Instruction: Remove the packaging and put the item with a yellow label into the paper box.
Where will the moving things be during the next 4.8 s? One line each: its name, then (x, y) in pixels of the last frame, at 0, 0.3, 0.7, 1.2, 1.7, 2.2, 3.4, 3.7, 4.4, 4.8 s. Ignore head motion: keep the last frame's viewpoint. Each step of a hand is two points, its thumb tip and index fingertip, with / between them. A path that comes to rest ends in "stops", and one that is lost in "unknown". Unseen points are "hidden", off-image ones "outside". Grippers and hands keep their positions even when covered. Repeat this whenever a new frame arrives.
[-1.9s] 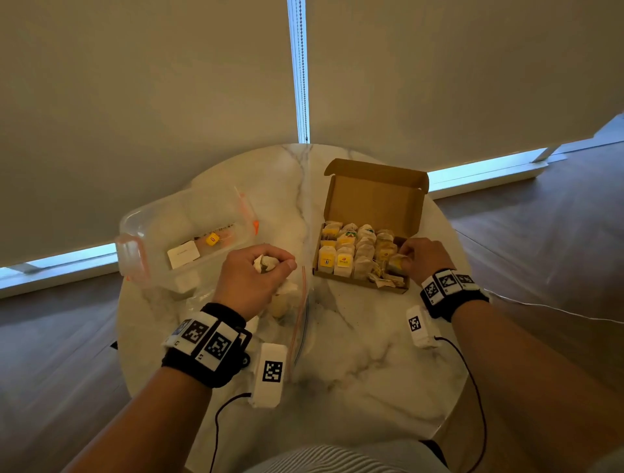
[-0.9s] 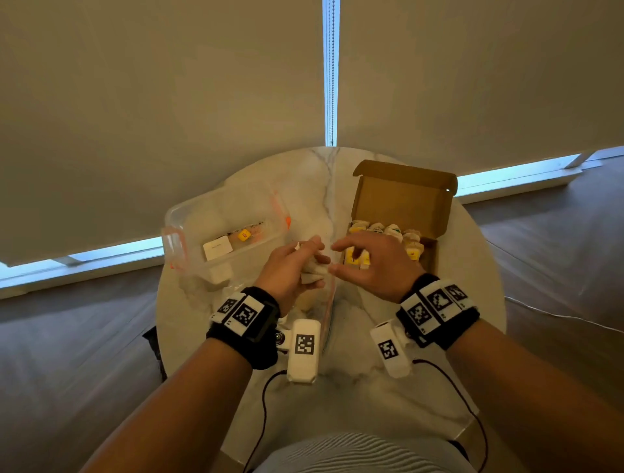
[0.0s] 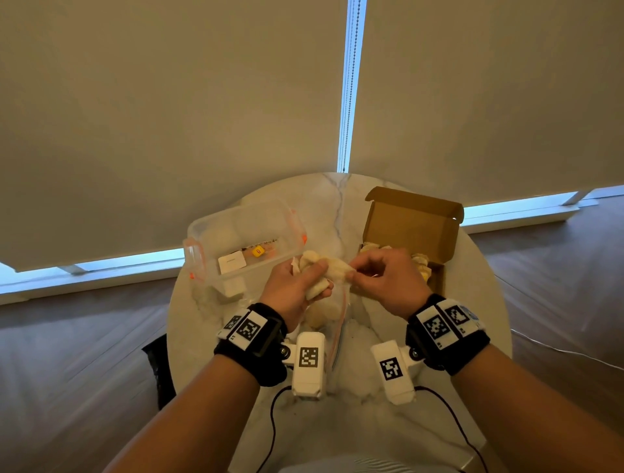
small bunch of white tea bags: (314, 277) (312, 283) (322, 297) (321, 299) (316, 293) (315, 279) (319, 271) (320, 274) (328, 289) (324, 285)
white tea bag: (338, 269) (335, 260) (325, 281) (325, 278) (336, 266) (333, 266) hidden hidden hidden hidden
left hand: (325, 262)/(327, 264) (310, 251)/(323, 261) (316, 249)/(340, 266) (318, 249)/(344, 266) (324, 252)/(335, 263) (341, 272)/(339, 267) (344, 273)/(342, 262) (347, 275)/(343, 264) (314, 248)/(349, 261) (309, 253)/(341, 269)
right hand: (346, 273)/(346, 270) (353, 256)/(346, 253) (333, 265)/(332, 262) (330, 262)/(328, 259) (341, 255)/(341, 250) (341, 256)/(337, 246) (425, 284)/(424, 284) (430, 293)/(427, 286) (328, 281)/(317, 267) (336, 270)/(328, 263)

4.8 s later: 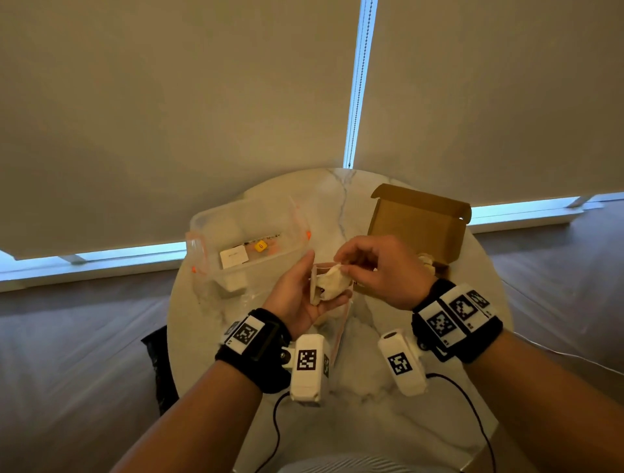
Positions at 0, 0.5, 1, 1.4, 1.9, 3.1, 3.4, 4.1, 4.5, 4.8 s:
small bunch of white tea bags: (329, 283) (324, 278) (317, 263) (317, 257) (308, 250) (320, 257) (325, 271) (328, 261) (339, 261) (380, 268)
white tea bag: hidden (344, 270) (358, 268) (357, 280) (356, 281) (339, 266) hidden hidden hidden hidden
left hand: (314, 250)/(346, 267) (322, 275)/(337, 267) (315, 260)/(324, 258) (317, 251)/(324, 248) (309, 246)/(311, 240) (311, 254)/(317, 245) (322, 254)/(326, 254) (334, 266)/(333, 257) (344, 276)/(337, 259) (350, 283)/(348, 278)
right hand: (341, 268)/(333, 261) (354, 253)/(344, 251) (364, 253)/(352, 250) (359, 275)/(348, 270) (358, 276)/(355, 273) (350, 257)/(344, 251) (334, 269)/(332, 266) (332, 250)/(328, 234) (341, 263)/(336, 253) (379, 274)/(379, 278)

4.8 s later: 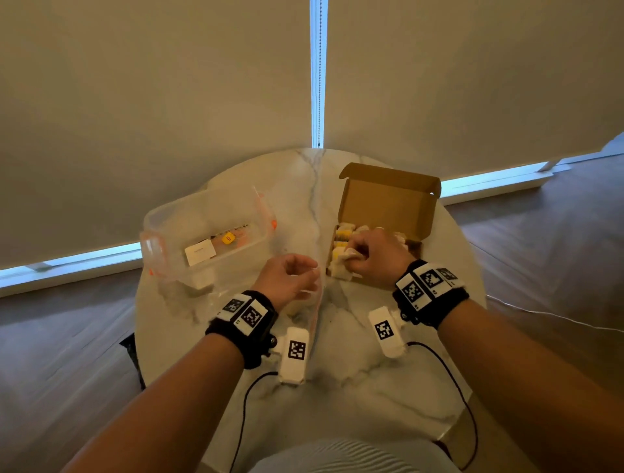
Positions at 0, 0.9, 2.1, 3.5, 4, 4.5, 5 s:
clear zip bag of tea bags: (295, 312) (295, 312) (259, 299) (283, 319) (293, 317) stops
tea bag with yellow label: hidden hidden hidden (310, 294) (311, 276) (312, 285) (299, 272)
left hand: (318, 273)/(316, 267) (334, 266)/(339, 262) (302, 324)/(299, 313) (275, 305)/(283, 295) (313, 310)/(308, 246) (310, 290)/(312, 272) (303, 280)/(303, 269)
right hand: (348, 261)/(348, 264) (408, 253)/(407, 251) (328, 310)/(327, 310) (316, 300)/(312, 295) (316, 286)/(312, 280) (309, 276)/(315, 269) (309, 274)/(307, 272)

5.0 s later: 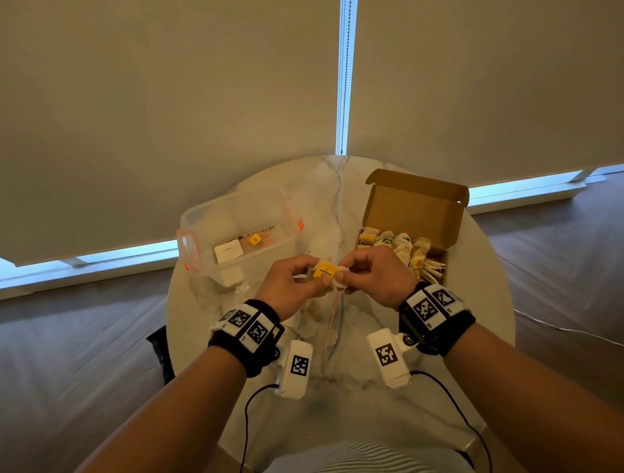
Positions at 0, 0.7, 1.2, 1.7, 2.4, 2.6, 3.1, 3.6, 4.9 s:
clear zip bag of tea bags: (315, 314) (315, 314) (315, 314) (315, 314) (315, 314) (315, 314) (315, 314) (315, 314) (292, 320)
tea bag with yellow label: (327, 271) (325, 267) (345, 267) (431, 245) hidden hidden hidden hidden hidden
beige tea bag: hidden hidden hidden hidden (333, 280) (336, 274) (363, 254) (402, 267) hidden
left hand: (330, 279)/(330, 269) (327, 277)/(329, 269) (334, 284)/(331, 274) (347, 287)/(344, 278) (333, 277)/(342, 269) (331, 274)/(338, 248) (336, 285)/(336, 264) (330, 281)/(335, 275) (255, 310)/(257, 303)
right hand: (336, 274)/(334, 271) (344, 251)/(338, 244) (352, 257)/(346, 240) (443, 240)/(442, 239) (433, 253)/(433, 254) (390, 247)/(387, 244) (363, 252)/(367, 249) (403, 263)/(401, 260) (336, 273)/(340, 279)

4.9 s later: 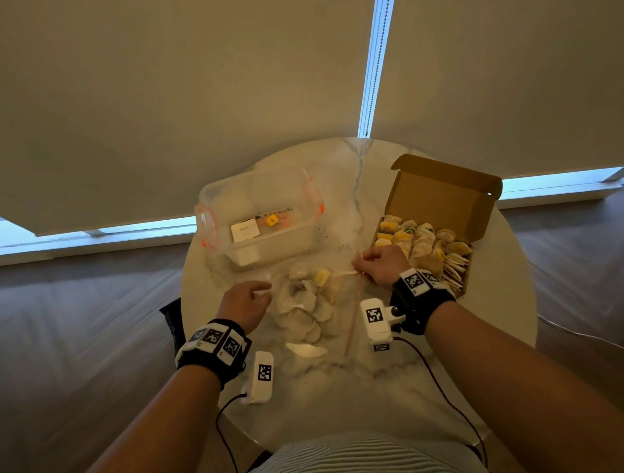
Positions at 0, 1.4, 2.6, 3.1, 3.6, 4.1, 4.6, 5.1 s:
clear zip bag of tea bags: (307, 304) (324, 305) (316, 297) (320, 297) (325, 334) stops
handful of tea bags: hidden hidden hidden (346, 303) (369, 276) (342, 281) (322, 283) (350, 302)
left hand: (270, 292)/(272, 285) (289, 276)/(294, 278) (324, 304)/(333, 302) (319, 304)/(327, 298) (373, 304)/(357, 253) (341, 287)/(349, 283) (323, 280)/(334, 266) (354, 297)/(359, 279)
right hand: (354, 260)/(358, 266) (367, 282)/(374, 285) (333, 330)/(324, 309) (351, 308)/(343, 303) (363, 292)/(353, 276) (336, 301)/(337, 288) (337, 270)/(338, 281) (353, 273)/(351, 274)

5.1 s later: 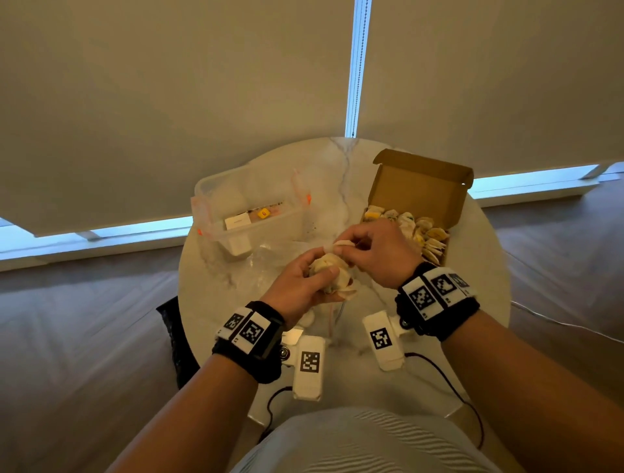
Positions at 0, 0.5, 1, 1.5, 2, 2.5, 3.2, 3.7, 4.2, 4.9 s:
handful of tea bags: (332, 273) (339, 274) (325, 276) (308, 259) (282, 237) (302, 243) (295, 241) (291, 245) (302, 233) hidden
pale rounded tea bag: hidden (343, 252) (340, 241) (347, 233) (350, 240) (336, 257) (333, 254) (344, 249) (340, 239) (342, 228)
left hand: (336, 268)/(341, 253) (338, 274)/(343, 254) (319, 280)/(327, 261) (299, 251)/(315, 249) (274, 235)/(286, 227) (330, 238)/(329, 237) (320, 233)/(317, 240) (307, 242)/(323, 246) (332, 230)/(334, 231) (334, 217)/(336, 218)
right hand: (334, 246)/(333, 248) (345, 245)/(339, 250) (345, 235)/(340, 232) (355, 225)/(350, 223) (354, 231)/(348, 229) (334, 259)/(335, 242) (342, 252)/(338, 242) (343, 239)/(339, 233) (336, 258)/(339, 231) (340, 281)/(333, 274)

